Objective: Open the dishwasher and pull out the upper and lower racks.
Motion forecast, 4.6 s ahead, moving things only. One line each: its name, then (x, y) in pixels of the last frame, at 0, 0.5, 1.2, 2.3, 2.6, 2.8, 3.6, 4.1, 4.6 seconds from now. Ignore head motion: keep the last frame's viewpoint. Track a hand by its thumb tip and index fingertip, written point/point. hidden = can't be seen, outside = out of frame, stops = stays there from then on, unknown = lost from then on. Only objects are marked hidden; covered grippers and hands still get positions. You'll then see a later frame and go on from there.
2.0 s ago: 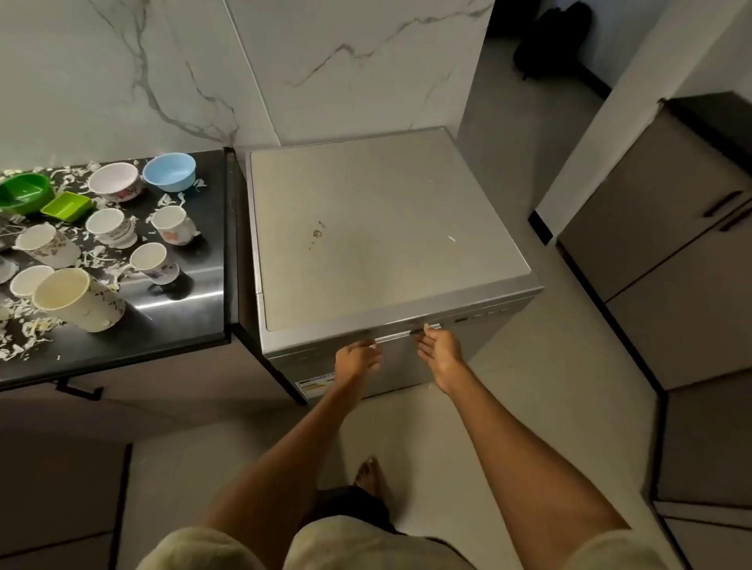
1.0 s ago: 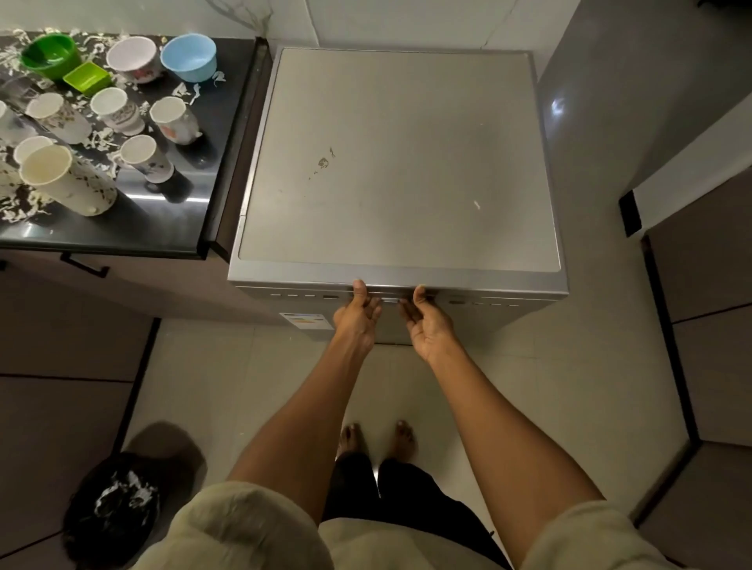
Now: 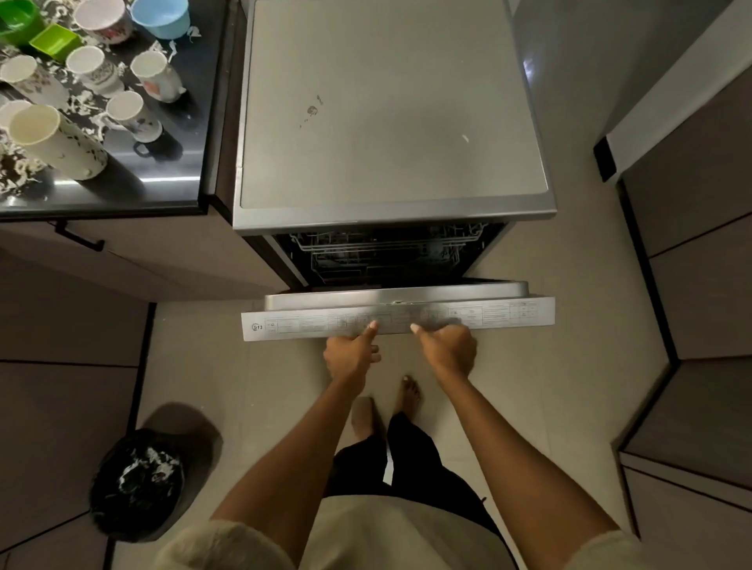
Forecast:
silver dishwasher door: (397, 306) (397, 313) (398, 375) (391, 375) stops
left hand: (374, 320)/(372, 341) (357, 372)/(359, 319) (371, 487)/(368, 436) (372, 510)/(373, 468) (373, 509)/(372, 469) (372, 506)/(370, 465) (372, 487)/(368, 446) (368, 406)/(362, 368) (357, 345)/(351, 308)
right hand: (413, 326)/(428, 340) (438, 354)/(433, 311) (445, 464)/(432, 437) (424, 488)/(419, 462) (419, 487)/(415, 462) (417, 483)/(414, 460) (410, 478)/(409, 444) (401, 392)/(400, 358) (384, 329)/(387, 298)

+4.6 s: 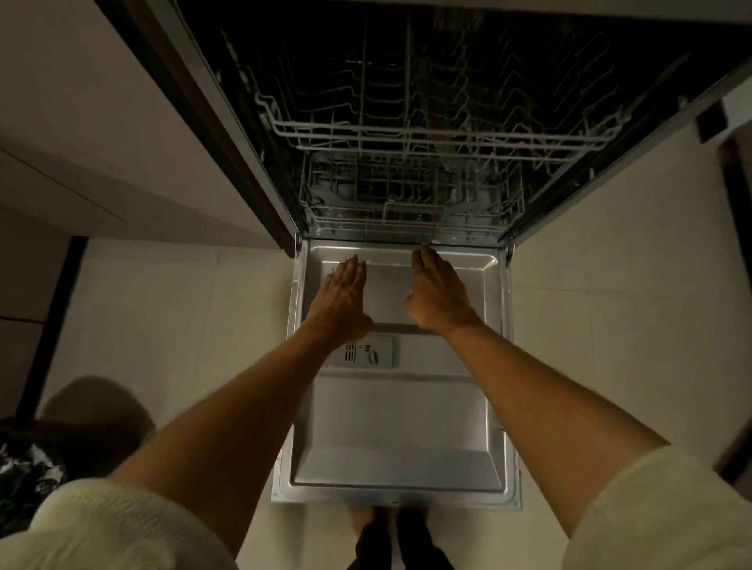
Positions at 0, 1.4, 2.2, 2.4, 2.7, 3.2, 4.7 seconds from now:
lower wire dishwasher rack: (409, 194) (407, 221) (408, 312) (410, 335) (411, 339) (424, 367) (424, 367)
upper wire dishwasher rack: (435, 100) (435, 100) (435, 100) (435, 100) (435, 100) (435, 100) (429, 146)
left hand: (363, 317)/(359, 255) (396, 310)/(398, 267) (389, 469)/(394, 425) (389, 505)/(393, 459) (391, 510)/(393, 450) (391, 436)/(397, 374) (390, 255)/(393, 174)
right hand: (411, 294)/(420, 244) (428, 304)/(432, 267) (429, 467)/(427, 423) (430, 501)/(428, 448) (427, 509)/(430, 446) (420, 414)/(428, 352) (470, 250)/(481, 177)

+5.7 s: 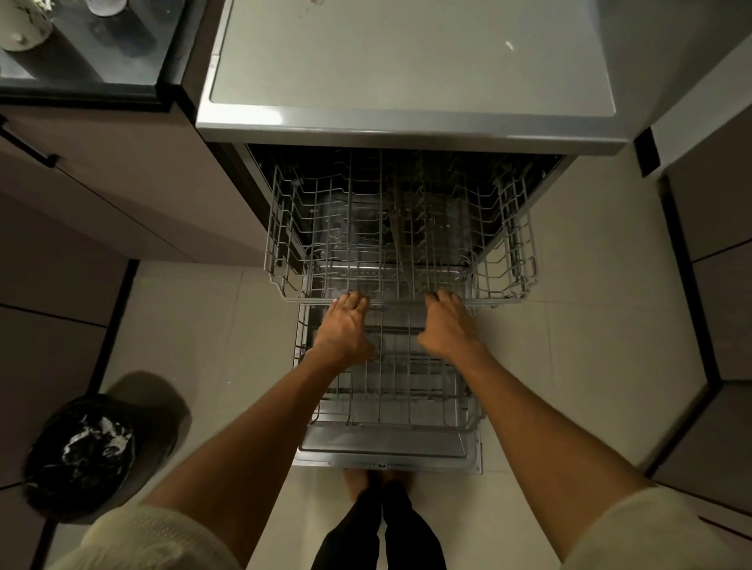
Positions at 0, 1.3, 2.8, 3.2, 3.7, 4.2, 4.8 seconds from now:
upper wire dishwasher rack: (399, 229) (397, 285) stops
left hand: (370, 343)/(366, 288) (352, 453)/(360, 391) (361, 469)/(362, 403) (348, 475)/(342, 398) (281, 428)/(250, 353) (245, 445)/(225, 362) (299, 466)/(307, 393)
right hand: (423, 335)/(430, 291) (417, 448)/(427, 397) (451, 460)/(452, 398) (429, 445)/(437, 381) (322, 400)/(331, 321) (250, 421)/(278, 341) (358, 459)/(382, 394)

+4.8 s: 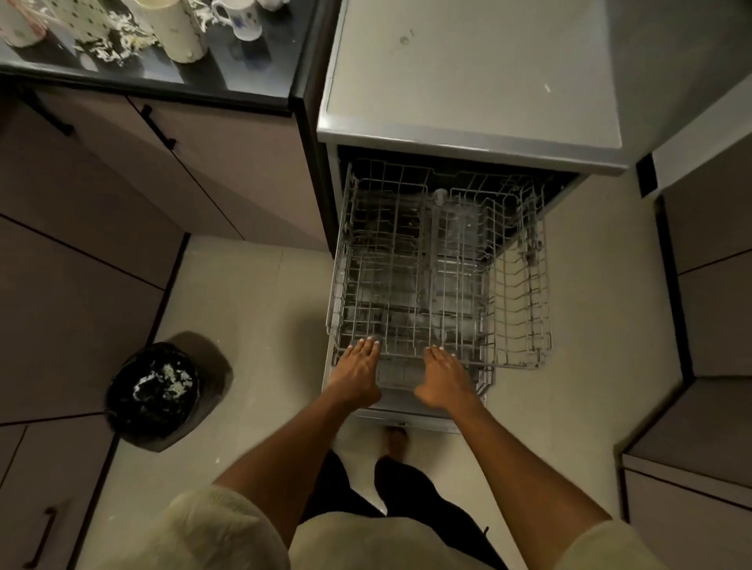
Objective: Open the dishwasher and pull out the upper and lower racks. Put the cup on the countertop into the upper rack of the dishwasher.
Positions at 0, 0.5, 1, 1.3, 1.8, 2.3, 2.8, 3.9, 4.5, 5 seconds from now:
cream lattice-patterned mug: (174, 27) (174, 27) (174, 27) (174, 27) (174, 27) (174, 27) (174, 27) (164, 8) (191, 31) (246, 100)
left hand: (372, 385)/(378, 335) (384, 389)/(385, 342) (381, 405)/(383, 355) (380, 406)/(380, 355) (369, 388)/(365, 337) (261, 282)/(243, 229) (143, 189)/(124, 132) (130, 16)/outside (158, 37)/(165, 14) (222, 92)/(242, 80)
right hand: (415, 383)/(431, 341) (443, 386)/(454, 349) (441, 403)/(453, 365) (438, 407)/(451, 364) (419, 383)/(433, 336) (271, 268)/(286, 222) (146, 168)/(160, 116) (140, 19)/outside (146, 12)/outside (231, 116)/(268, 86)

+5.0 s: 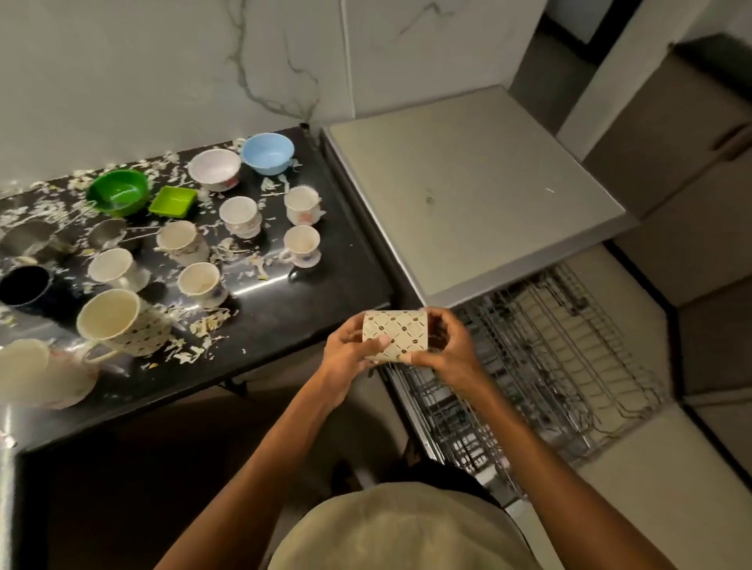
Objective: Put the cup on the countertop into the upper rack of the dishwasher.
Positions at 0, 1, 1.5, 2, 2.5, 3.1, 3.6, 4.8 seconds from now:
cream lattice-patterned mug: (395, 335) (506, 384) (481, 346) (450, 332) stops
left hand: (393, 348)/(384, 321) (525, 403)/(505, 361) (464, 380)/(464, 342) (457, 365)/(446, 339) (453, 367)/(445, 340) (454, 366)/(446, 338) (458, 371)/(449, 343) (231, 353)/(187, 310)
right hand: (411, 364)/(423, 318) (498, 410)/(520, 364) (480, 362)/(500, 333) (443, 344)/(462, 325) (441, 352)/(448, 318) (444, 352)/(453, 317) (458, 378)/(469, 338) (255, 328)/(232, 279)

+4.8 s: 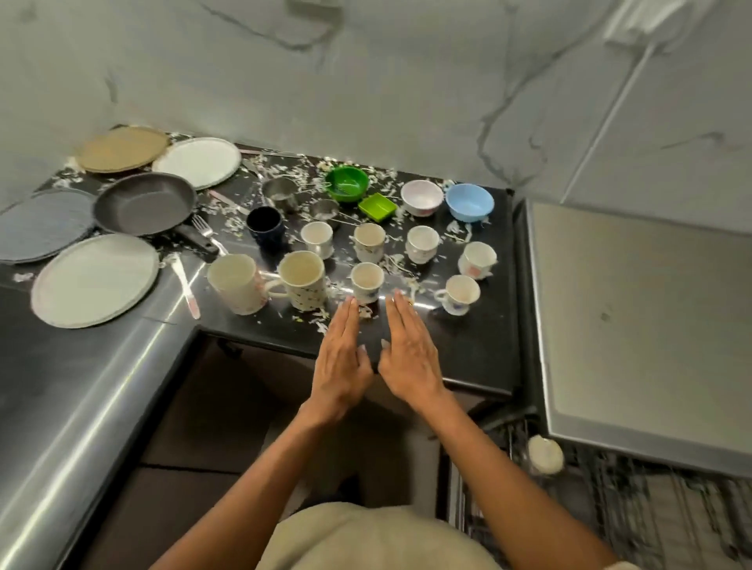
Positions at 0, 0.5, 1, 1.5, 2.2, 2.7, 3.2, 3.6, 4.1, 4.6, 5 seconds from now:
cream polka-dot mug: (303, 280) (303, 280) (302, 277) (338, 276) (508, 404) (584, 521) (587, 536) (571, 512) (543, 492) (550, 494) (556, 496)
left hand: (354, 347)/(345, 296) (281, 311)/(262, 266) (273, 310)/(260, 262) (324, 303)/(305, 261) (512, 435)/(501, 374) outside/(597, 492) outside/(607, 520) (573, 523)/(570, 488) (542, 513)/(550, 485) (543, 513)/(550, 484) (544, 523)/(548, 492)
right hand: (382, 339)/(388, 290) (295, 292)/(301, 242) (283, 286)/(294, 244) (317, 279)/(341, 246) (532, 430)/(545, 411) outside/(631, 519) (567, 566)/(607, 518) (559, 540)/(593, 503) (531, 517)/(557, 480) (529, 527)/(564, 487) (529, 535)/(570, 495)

